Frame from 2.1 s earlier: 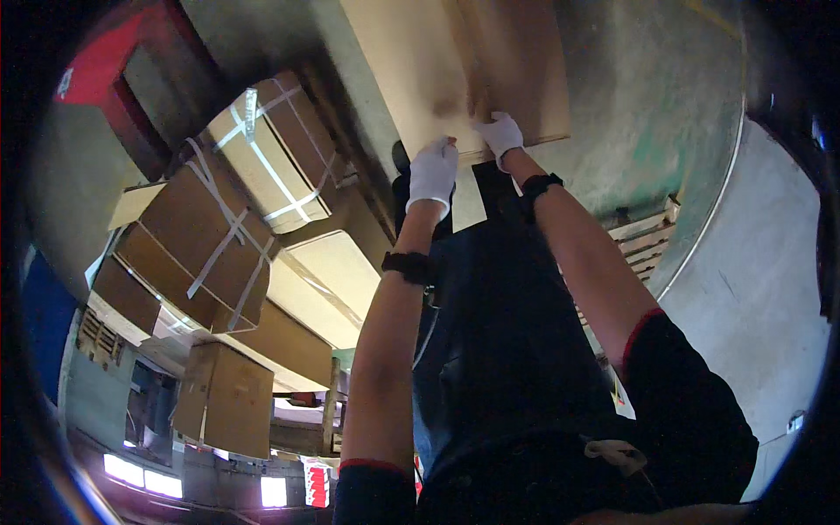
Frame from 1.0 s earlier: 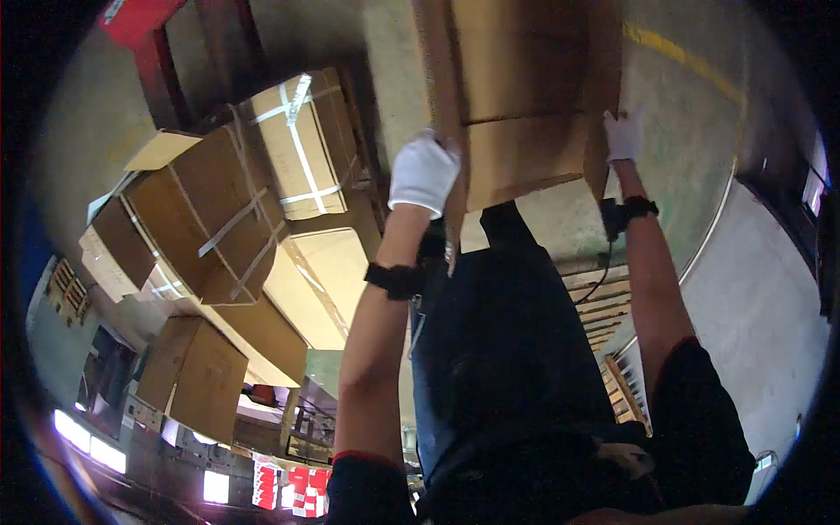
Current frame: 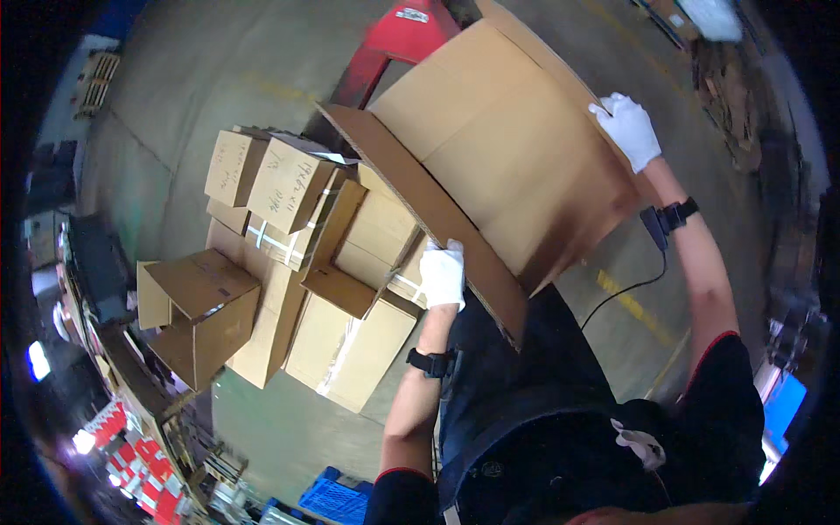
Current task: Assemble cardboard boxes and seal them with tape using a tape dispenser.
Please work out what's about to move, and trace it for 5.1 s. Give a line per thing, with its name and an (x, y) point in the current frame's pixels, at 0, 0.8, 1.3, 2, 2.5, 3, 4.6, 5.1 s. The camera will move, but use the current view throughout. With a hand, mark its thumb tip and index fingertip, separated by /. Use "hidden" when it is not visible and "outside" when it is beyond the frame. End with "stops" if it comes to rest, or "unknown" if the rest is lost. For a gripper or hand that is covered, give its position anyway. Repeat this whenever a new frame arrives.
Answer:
single flattened cardboard box: (492, 164) (408, 93) (408, 93) (408, 93) (408, 93) (408, 93) hidden hidden
left hand: (453, 237)/(448, 239) (474, 243)/(471, 243) (531, 375)/(530, 372) (474, 458)/(469, 452) (428, 485)/(433, 482) (368, 489)/(375, 488) (256, 481)/(260, 478) (266, 438)/(265, 431)
right hand: (597, 106)/(603, 107) (530, 186)/(537, 185) (467, 254)/(473, 242) (409, 365)/(414, 348) (325, 417)/(333, 411) (294, 464)/(296, 455) (210, 448)/(212, 443) (250, 466)/(249, 463)

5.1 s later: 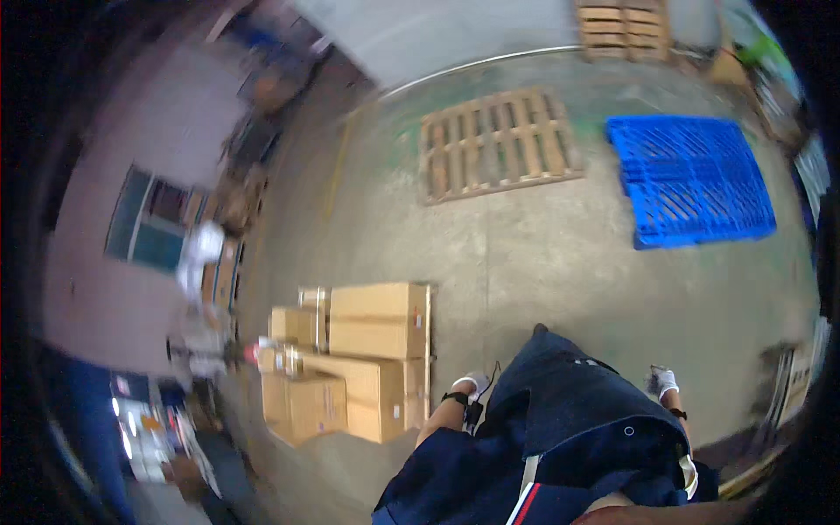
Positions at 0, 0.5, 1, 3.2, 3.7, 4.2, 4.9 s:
left hand: (486, 375)/(482, 379) (348, 224)/(347, 191) (199, 179)/(196, 166) (243, 145)/(245, 146) (251, 125)/(252, 125) (256, 105)/(256, 104) (262, 93)/(263, 92)
right hand: (650, 365)/(648, 369) (599, 249)/(602, 254) (447, 174)/(452, 173) (287, 143)/(289, 143) (301, 119)/(304, 121) (293, 104)/(294, 104) (284, 92)/(286, 91)

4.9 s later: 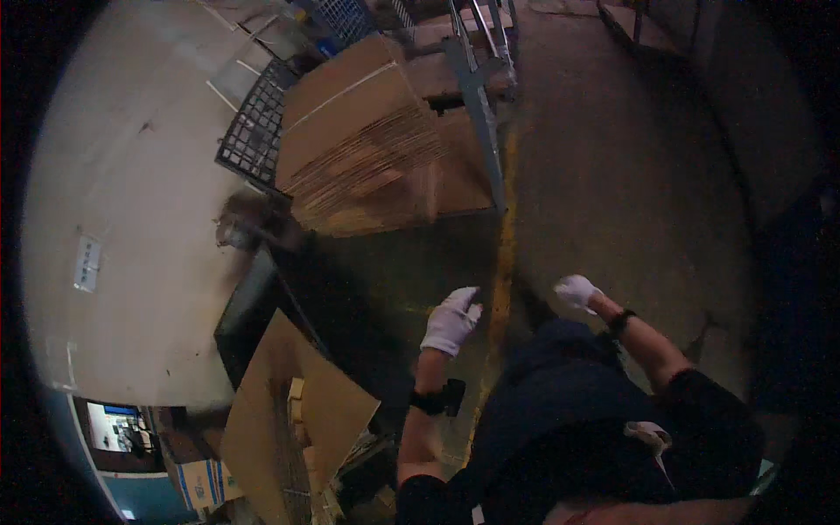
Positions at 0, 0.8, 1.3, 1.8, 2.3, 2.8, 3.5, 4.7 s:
strapped bundle of flat cardboard boxes: (348, 112) (348, 112) (353, 138) (350, 179) (347, 156) (347, 183) (385, 218) (480, 339)
left hand: (477, 306)/(476, 288) (388, 284)/(386, 285) (384, 267)/(385, 278) (377, 255)/(380, 260) (384, 270)/(387, 271) (346, 286)/(348, 272) (466, 302)/(473, 282) (608, 317)/(591, 312)
right hand: (555, 296)/(560, 291) (374, 93)/(381, 92) (378, 84)/(379, 83) (400, 99)/(401, 99) (359, 130)/(369, 129) (363, 183)/(375, 181) (425, 188)/(433, 180) (419, 340)/(415, 325)

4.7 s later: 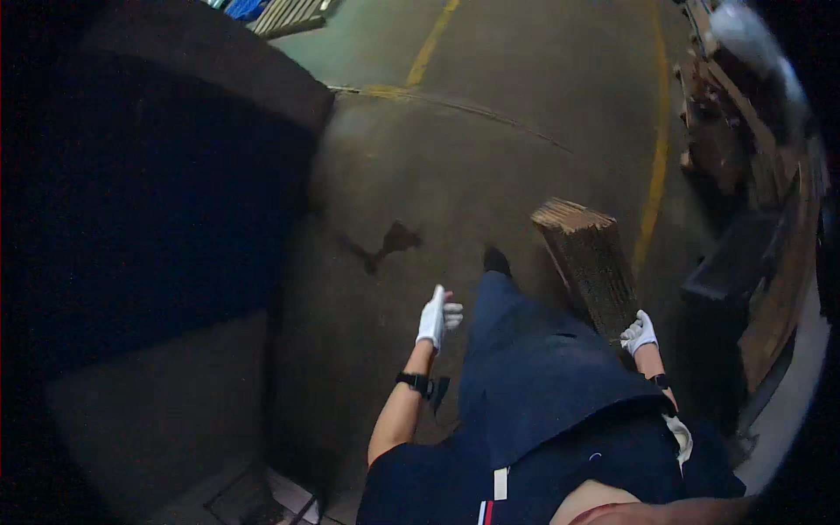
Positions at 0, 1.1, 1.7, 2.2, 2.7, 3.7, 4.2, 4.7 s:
strapped bundle of flat cardboard boxes: (588, 269) (671, 262) (405, 360) hidden hidden (106, 48) (129, 44) (122, 63)
left hand: (461, 267)/(477, 276) (336, 351)/(352, 361) (210, 375)/(219, 370) (155, 227)/(158, 238) (106, 79)/(116, 71) (109, 132)/(120, 120) (150, 104)/(160, 93) (123, 120)/(137, 119)
right hand: (659, 288)/(661, 307) (646, 346)/(617, 345) (664, 457)/(643, 514) unknown

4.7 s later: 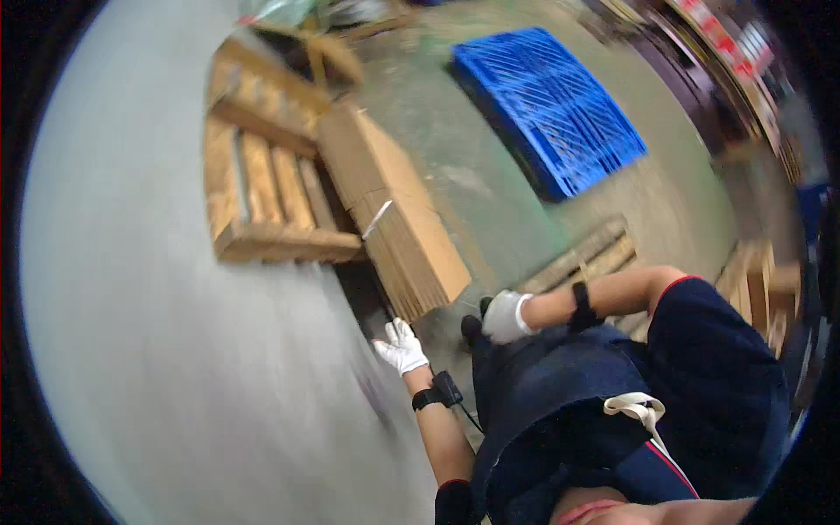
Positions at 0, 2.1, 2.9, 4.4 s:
left hand: (370, 341)/(384, 329) (679, 115)/(677, 121) (666, 109)/(664, 114) (645, 49)/(643, 56)
right hand: (497, 337)/(499, 330) (738, 236)/(735, 238) (731, 114)/(733, 120) (681, 57)/(682, 60)

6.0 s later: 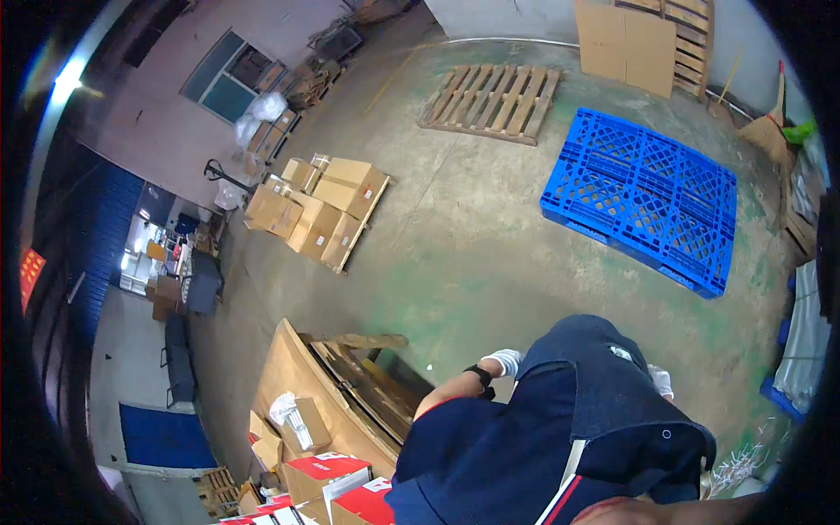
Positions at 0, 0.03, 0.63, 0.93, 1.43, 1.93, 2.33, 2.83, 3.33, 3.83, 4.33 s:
left hand: (524, 370)/(523, 363) (520, 370)/(520, 360) (532, 356)/(538, 345) (509, 347)/(515, 341) (545, 283)/(543, 277) (604, 309)/(603, 310) (592, 335)/(590, 337) (595, 338)/(591, 341) (598, 336)/(594, 339) (600, 344)/(597, 345) (600, 345)/(597, 347)
right hand: (643, 373)/(645, 374) (642, 371)/(645, 372) (621, 397)/(624, 401) (613, 412)/(614, 419) (596, 445)/(582, 448) (534, 434)/(526, 426) (555, 488)/(552, 494) outside (553, 524)/outside (551, 517)/outside outside

